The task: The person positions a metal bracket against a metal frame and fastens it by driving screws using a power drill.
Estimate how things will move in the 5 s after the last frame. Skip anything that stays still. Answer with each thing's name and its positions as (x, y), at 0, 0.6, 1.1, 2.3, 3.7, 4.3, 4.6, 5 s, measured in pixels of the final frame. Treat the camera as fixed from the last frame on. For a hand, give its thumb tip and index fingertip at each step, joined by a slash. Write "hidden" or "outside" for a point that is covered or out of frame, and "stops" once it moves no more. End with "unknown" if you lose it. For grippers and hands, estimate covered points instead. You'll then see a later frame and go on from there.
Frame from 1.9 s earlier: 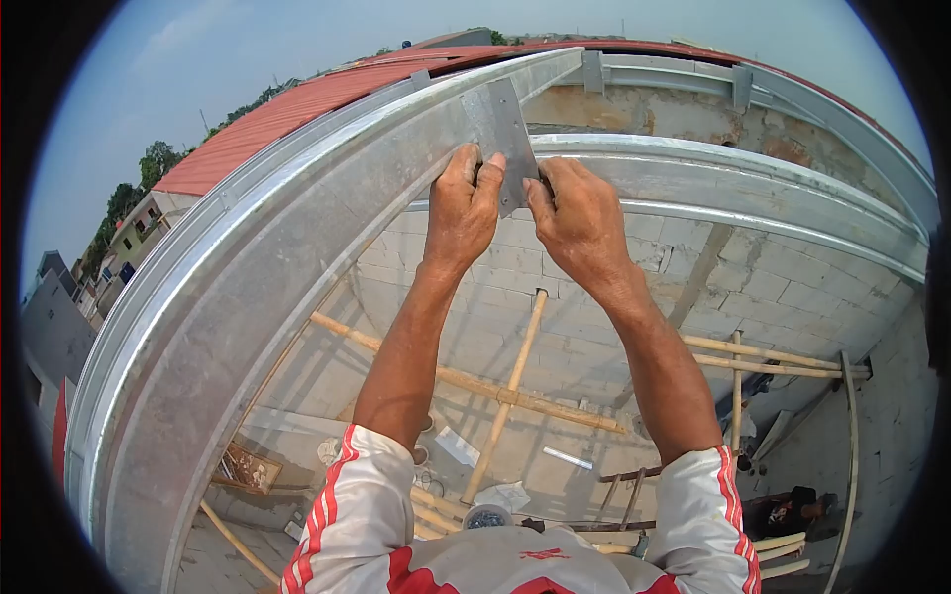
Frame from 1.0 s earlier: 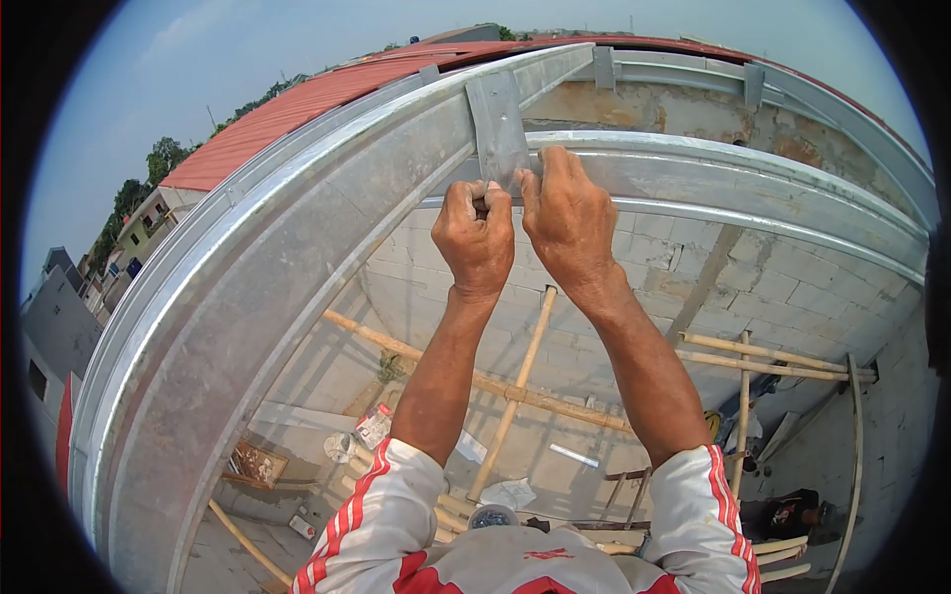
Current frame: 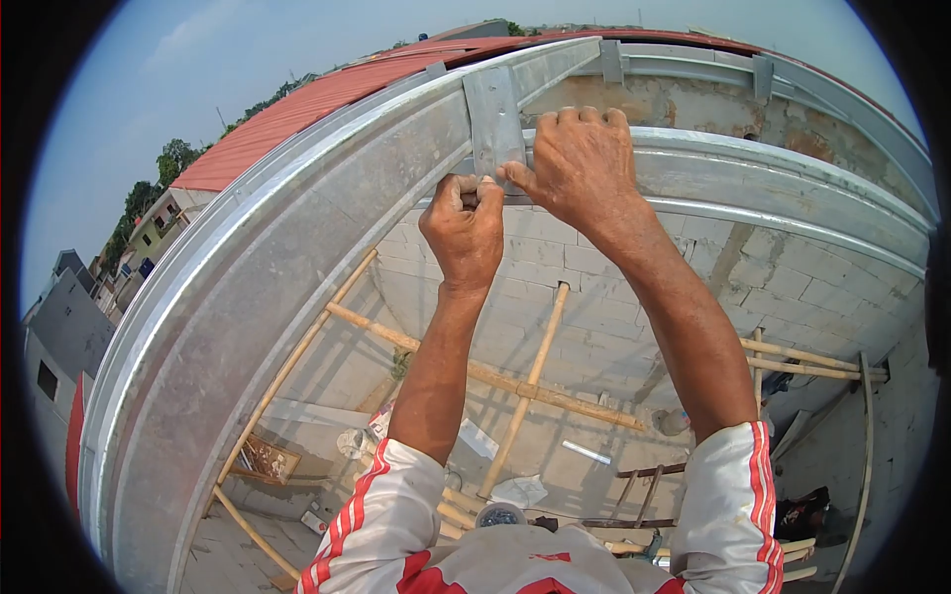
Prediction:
small galvanized metal angle bracket: (495, 128) (495, 131) (498, 129) (505, 135) (527, 137) (546, 169) (525, 158) (524, 133)
left hand: (487, 182)/(480, 186) (442, 193)/(428, 167) (490, 204)/(461, 155) (486, 181)/(478, 180) (529, 181)/(506, 155) (509, 187)/(455, 144) (524, 199)/(480, 134) (533, 182)/(473, 127)
right hand: (509, 170)/(546, 129) (507, 170)/(545, 144) (507, 171)/(546, 143) (499, 166)/(548, 119) (587, 175)/(597, 170) (566, 106)/(551, 106) (532, 97)/(508, 95) (541, 108)/(553, 91)

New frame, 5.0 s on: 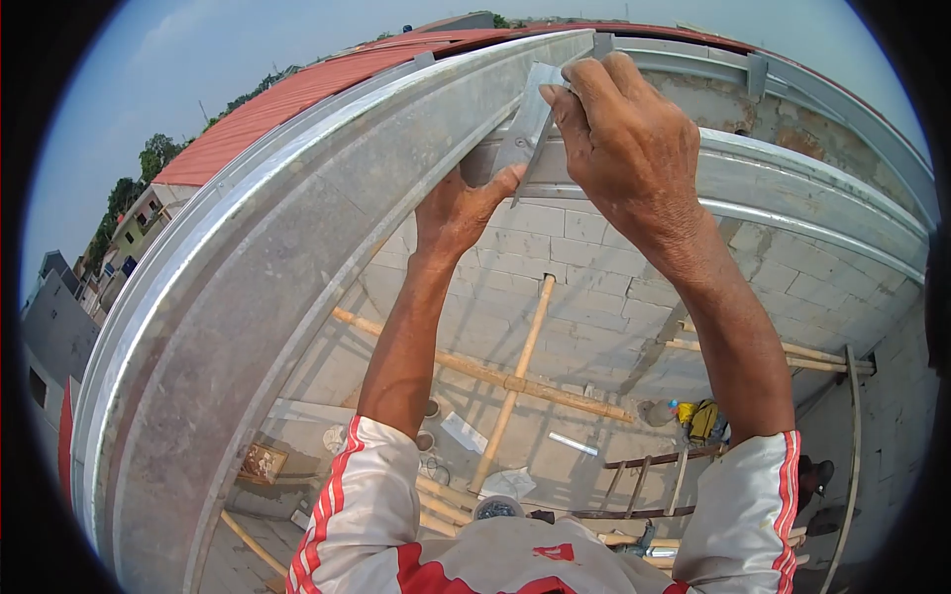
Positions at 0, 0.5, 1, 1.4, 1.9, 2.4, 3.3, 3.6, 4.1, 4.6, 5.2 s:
small galvanized metal angle bracket: (529, 128) (511, 123) (506, 117) (520, 129) (495, 129) (501, 120) (499, 126) (499, 125) (497, 124) stops
left hand: (535, 180)/(471, 120) (516, 180)/(464, 128) unknown
right hand: (552, 102)/(565, 85) (510, 169)/(533, 128) (508, 174)/(532, 125) (539, 159)/(552, 128) (510, 168)/(525, 152) (525, 163)/(535, 141) (501, 161)/(558, 134) (505, 160)/(555, 139) stops

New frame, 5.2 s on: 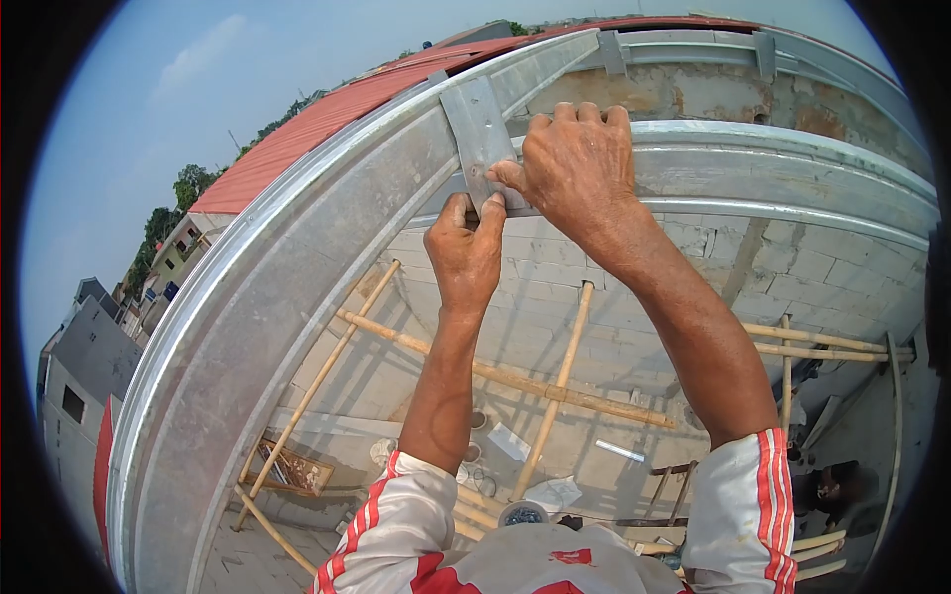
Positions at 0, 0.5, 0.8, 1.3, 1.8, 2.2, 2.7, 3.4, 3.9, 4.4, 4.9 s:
small galvanized metal angle bracket: (481, 141) (481, 142) (482, 142) (485, 141) (489, 142) (488, 142) (484, 185) (492, 203) (494, 186) (482, 145) (484, 144)
left hand: (495, 199)/(490, 229) (495, 201)/(489, 231) (497, 201)/(492, 229) (498, 200)/(491, 229) (498, 200)/(494, 226) (498, 203)/(493, 227) (452, 225)/(445, 222) (450, 249)/(429, 200) (478, 227)/(478, 232) (489, 195)/(490, 222) (493, 195)/(496, 226)

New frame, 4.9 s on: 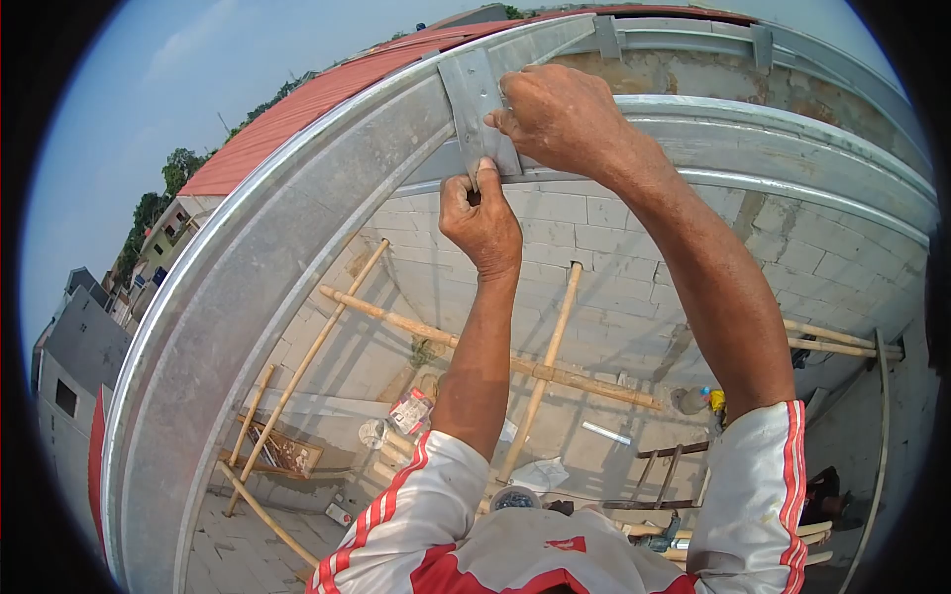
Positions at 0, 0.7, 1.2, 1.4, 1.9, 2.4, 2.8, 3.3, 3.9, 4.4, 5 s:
small galvanized metal angle bracket: (478, 114) (486, 112) (486, 111) (485, 111) (484, 113) (478, 111) (471, 117) (493, 136) (452, 137) (465, 133) (472, 129)
left hand: (485, 164)/(488, 194) (489, 163)/(494, 194) (491, 163)/(496, 194) (492, 164)/(495, 195) (490, 164)/(492, 193) (514, 175)/(485, 173) (497, 175)/(485, 178) (466, 185)/(469, 179) (474, 173)/(457, 152) (469, 159)/(470, 178) (486, 174)/(473, 172)
right hand: (496, 119)/(523, 118) (515, 134)/(535, 129) (504, 142)/(530, 125) (502, 140)/(527, 124) (500, 125)/(527, 118) (485, 94)/(499, 99) (481, 105)/(495, 111) (504, 94)/(512, 79) (509, 134)/(510, 130) (497, 133)/(502, 120) (495, 130)/(508, 129)

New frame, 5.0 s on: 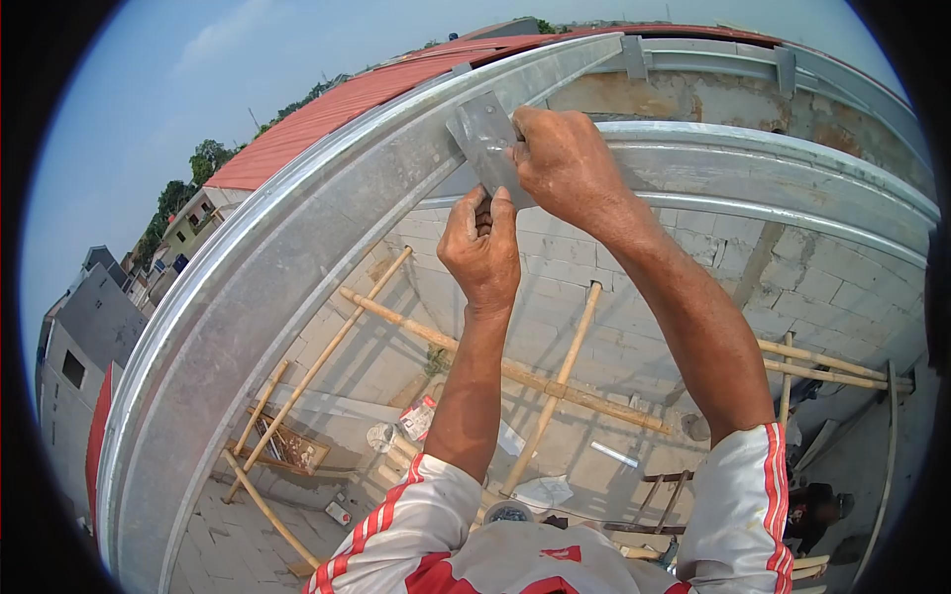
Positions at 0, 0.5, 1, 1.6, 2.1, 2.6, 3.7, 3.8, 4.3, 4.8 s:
small galvanized metal angle bracket: (492, 148) (503, 148) (506, 147) (513, 148) (518, 148) (510, 147) (512, 152) (514, 148) (573, 133) (849, 152)
left hand: (503, 193)/(491, 190) (498, 182)/(490, 185) (502, 181)/(494, 184) (515, 193)/(506, 197) (520, 187)/(514, 202) (518, 193)/(516, 200) (517, 191)/(515, 201) (522, 192)/(520, 205) (550, 188)/(547, 200) (803, 156)/(796, 149)
right hand: (514, 151)/(527, 151) (539, 143)/(541, 130) (536, 156)/(564, 141) (522, 166)/(566, 152) (536, 161)/(564, 151) (520, 165)/(564, 151) (541, 168)/(568, 153) (538, 172)/(562, 151) (630, 174)/(686, 94) unknown

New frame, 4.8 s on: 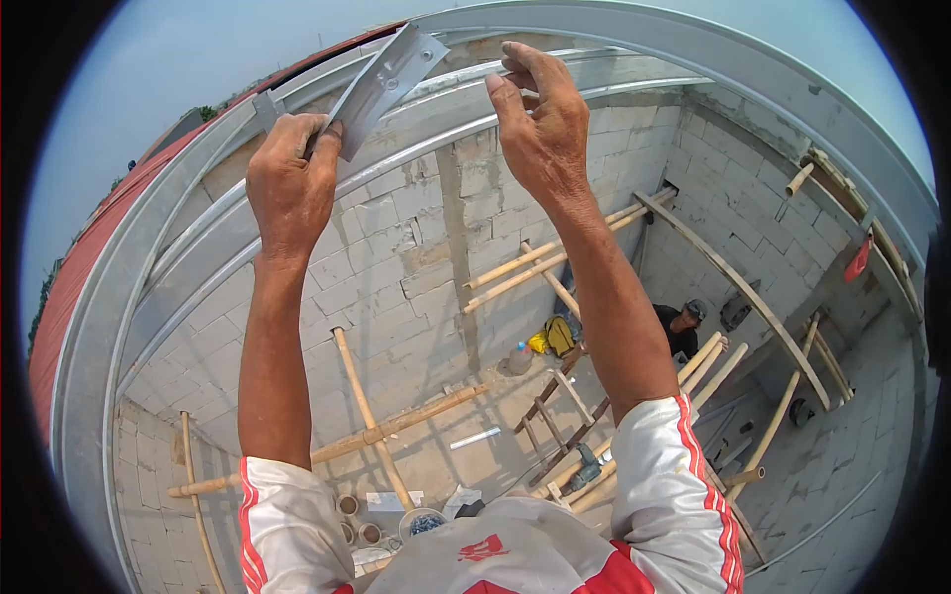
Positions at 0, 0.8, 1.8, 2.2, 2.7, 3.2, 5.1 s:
small galvanized metal angle bracket: (382, 89) (539, 53) (602, 47) (602, 48) (600, 47) (600, 48) hidden
left hand: (334, 129)/(328, 127) (535, 19)/(539, 9) (604, 77)/(558, 73) (603, 64)/(563, 67) stops
right hand: (493, 80)/(503, 48) (558, 85)/(561, 83) (617, 77)/(622, 83) (614, 81)/(618, 87) (616, 82)/(620, 88) (612, 83)/(617, 81) (705, 492)/(672, 449)

